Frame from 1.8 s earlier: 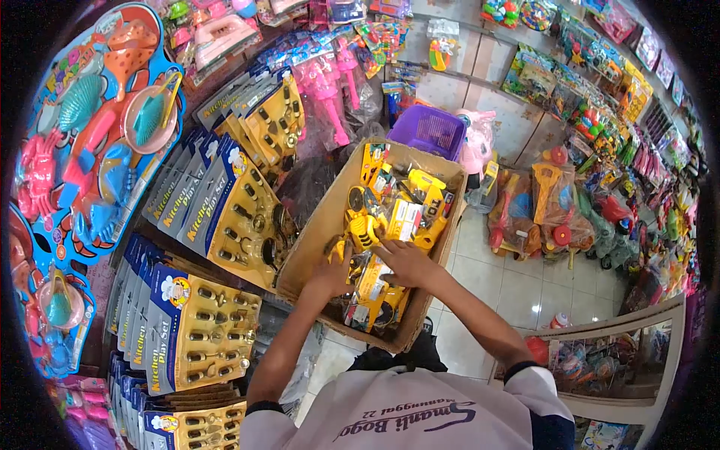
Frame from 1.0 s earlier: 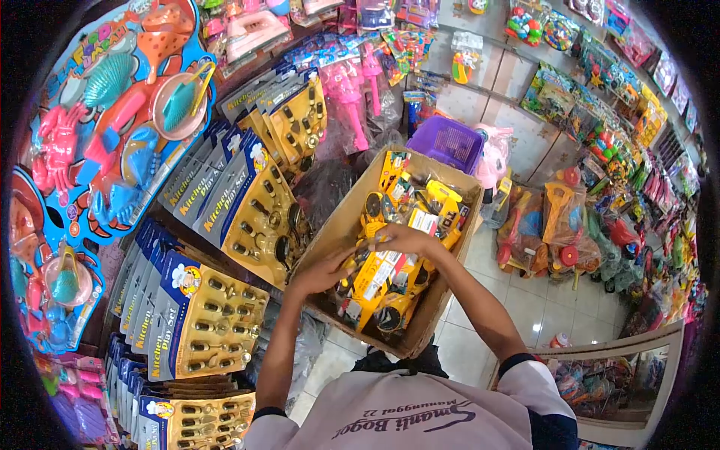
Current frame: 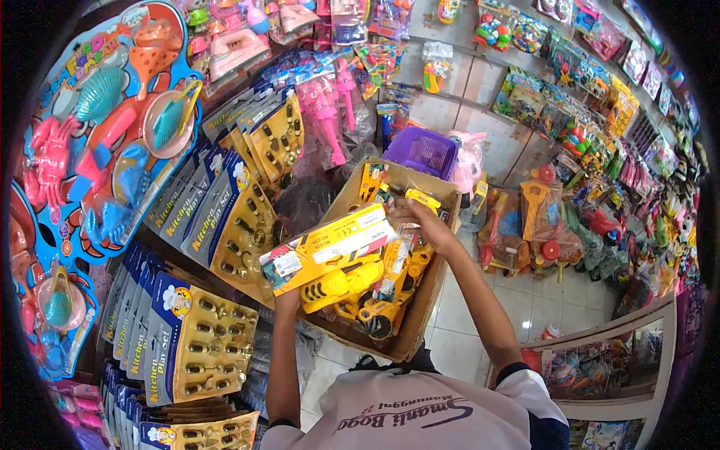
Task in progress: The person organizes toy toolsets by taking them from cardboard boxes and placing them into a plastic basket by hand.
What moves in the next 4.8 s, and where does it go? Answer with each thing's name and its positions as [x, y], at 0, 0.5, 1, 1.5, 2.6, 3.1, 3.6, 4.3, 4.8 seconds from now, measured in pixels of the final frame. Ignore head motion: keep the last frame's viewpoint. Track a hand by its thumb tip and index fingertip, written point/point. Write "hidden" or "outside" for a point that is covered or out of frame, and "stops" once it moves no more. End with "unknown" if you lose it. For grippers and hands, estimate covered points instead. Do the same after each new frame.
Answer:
bagged yellow toy toolset: [335, 263] [312, 269] [290, 257] [294, 218] [543, 222] [542, 200] [519, 156] [469, 119] [435, 148]
bagged yellow toy toolset: [394, 261] [392, 258] [395, 257] [482, 214] [593, 233] [578, 208] [551, 157] [481, 126] [459, 132]
left hand: [298, 265]/[289, 254] [273, 274]/[261, 265] [252, 268]/[243, 259] [250, 226]/[240, 214] [542, 196]/[535, 211] [548, 190]/[541, 187] [521, 147]/[518, 147] [461, 106]/[459, 109] [419, 137]/[420, 142]
right hand: [409, 200]/[397, 206] [403, 240]/[407, 220] [409, 225]/[416, 213] [540, 190]/[547, 174] [588, 213]/[586, 197] [570, 184]/[567, 170] [537, 140]/[536, 131] [485, 116]/[480, 119] [460, 114]/[455, 121]

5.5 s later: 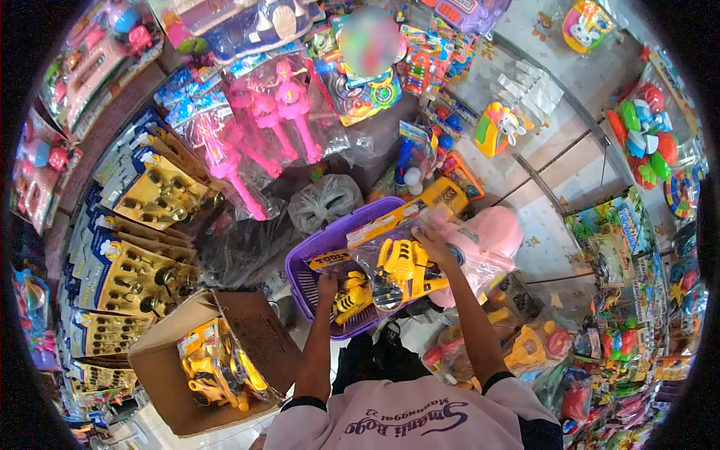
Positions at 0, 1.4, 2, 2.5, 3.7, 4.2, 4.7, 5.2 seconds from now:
bagged yellow toy toolset: [348, 288] [345, 275] [344, 281] [345, 279] stops
bagged yellow toy toolset: [403, 255] [392, 260] [382, 264] [381, 264] [381, 262] [377, 263] [373, 257] [375, 257]
left hand: [337, 269]/[333, 271] [356, 291]/[336, 262] [359, 300]/[333, 268] [359, 299]/[337, 269] [364, 288]/[343, 263] [365, 296]/[346, 266] unknown
right hand: [414, 231]/[418, 223] [399, 235]/[400, 228] [389, 247]/[400, 237] [372, 290]/[380, 254] [380, 292]/[376, 258] [376, 271]/[376, 257] [379, 259]/[377, 252] [372, 275]/[374, 250]

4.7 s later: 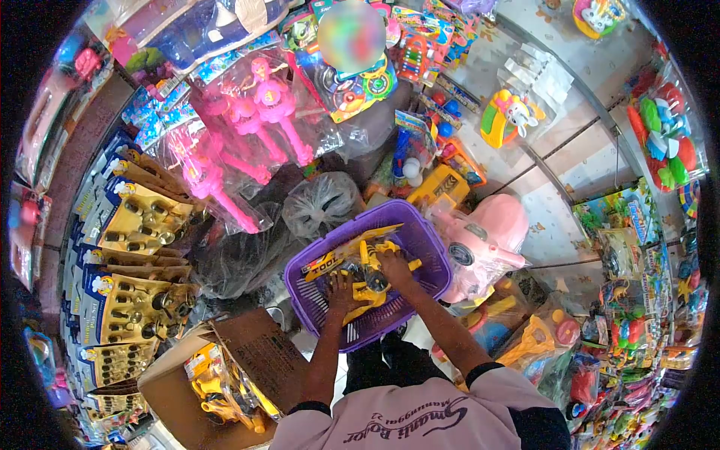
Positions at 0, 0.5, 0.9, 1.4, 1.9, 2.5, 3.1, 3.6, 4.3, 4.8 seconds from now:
right hand: [383, 264]/[381, 257] [377, 282]/[377, 254] [381, 295]/[377, 258] [389, 297]/[375, 261] [395, 297]/[383, 270] [437, 345]/[436, 338] [438, 382]/[436, 381] [419, 419]/[418, 418] outside/[375, 448] outside/[344, 447]

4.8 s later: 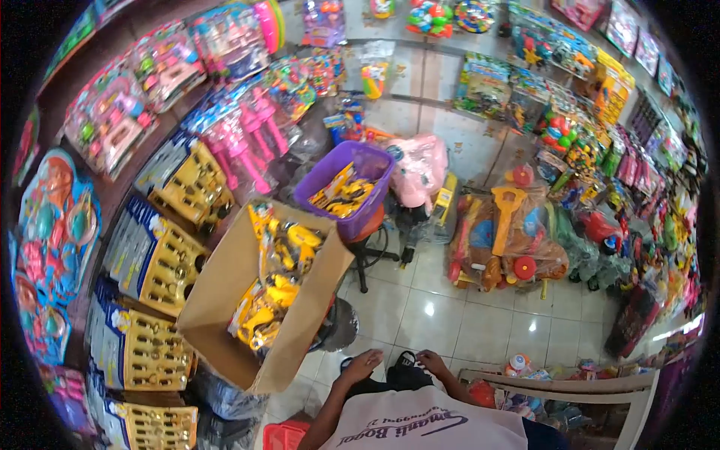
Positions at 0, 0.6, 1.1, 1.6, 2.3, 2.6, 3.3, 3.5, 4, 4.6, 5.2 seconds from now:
bagged yellow toy toolset: hidden [242, 304] [265, 297] [254, 298] [181, 300] [170, 311] [167, 307] [164, 305] [170, 307] [215, 282] [343, 307]
bagged yellow toy toolset: hidden [270, 341] [270, 341] [270, 341] [270, 341] [270, 341] [268, 335] [262, 331] [212, 291] [249, 300] [383, 307]
left hand: [381, 359]/[380, 353] [238, 319]/[241, 308] [273, 318]/[269, 285] [254, 321]/[256, 288] [164, 295]/[170, 284] [148, 315]/[147, 307] [142, 308]/[145, 301] [138, 309]/[142, 300] [139, 317]/[149, 308] [199, 310]/[202, 294] [326, 300]/[334, 289]
right hand: [419, 357]/[417, 356] [296, 303]/[297, 298] [283, 291]/[288, 265] [272, 284]/[280, 275] [195, 298]/[201, 289] [200, 304]/[205, 299] [260, 322]/[260, 286] [252, 320]/[249, 297] [228, 287]/[225, 258] [288, 268]/[295, 248] [417, 270]/[414, 252]

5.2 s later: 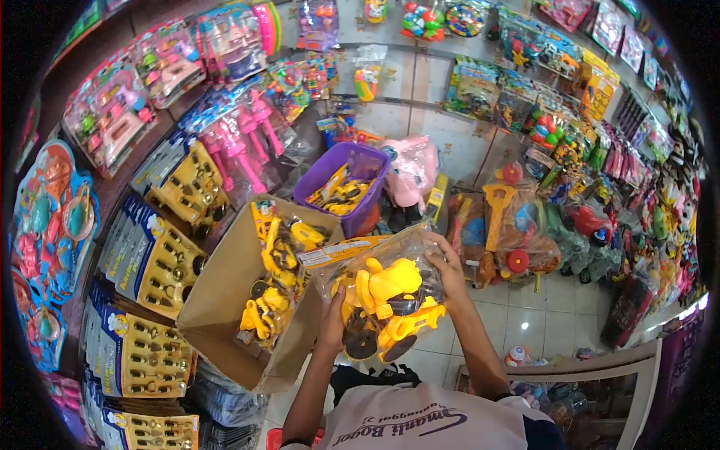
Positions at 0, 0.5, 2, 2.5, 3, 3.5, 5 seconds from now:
bagged yellow toy toolset: [357, 295] [378, 250] [342, 149] [321, 172] [319, 177] stops
bagged yellow toy toolset: [396, 292] [414, 242] [350, 121] [344, 129] [342, 158] [347, 154] [351, 167]
left hand: [340, 288]/[345, 278] [364, 240]/[364, 237] [327, 144]/[317, 145] [306, 171]/[304, 178] [308, 177]/[305, 183] [306, 180]/[302, 188] [307, 180]/[302, 189]
right hand: [427, 254]/[423, 237] [440, 221]/[441, 193] [350, 125]/[341, 128] [346, 132]/[342, 131] [349, 162]/[345, 162] [362, 150]/[358, 151] [357, 169]/[346, 161]

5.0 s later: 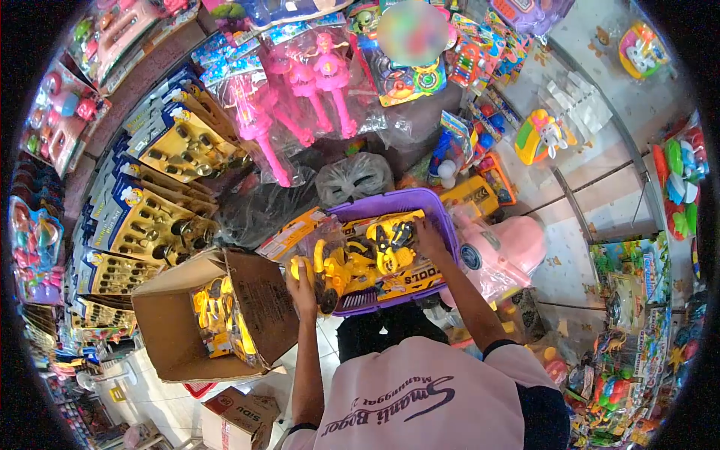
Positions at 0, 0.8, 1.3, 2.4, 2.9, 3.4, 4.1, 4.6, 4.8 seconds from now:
bagged yellow toy toolset: [318, 259] [337, 253] [355, 232] [358, 259] stops
left hand: [300, 262]/[297, 256] [310, 257]/[308, 248] [318, 239]/[318, 238] [317, 262]/[325, 258] [346, 266]/[342, 257] [382, 268]/[375, 250] [377, 282]/[374, 258] [382, 291]/[381, 278] [384, 291]/[380, 278]
right hand: [418, 242]/[416, 219] [384, 236]/[383, 226] [377, 216]/[377, 211] [393, 259]/[389, 254] [385, 277]/[378, 262] [392, 258]/[387, 240] [390, 269]/[387, 239] [403, 275]/[394, 243] [400, 275]/[393, 244]

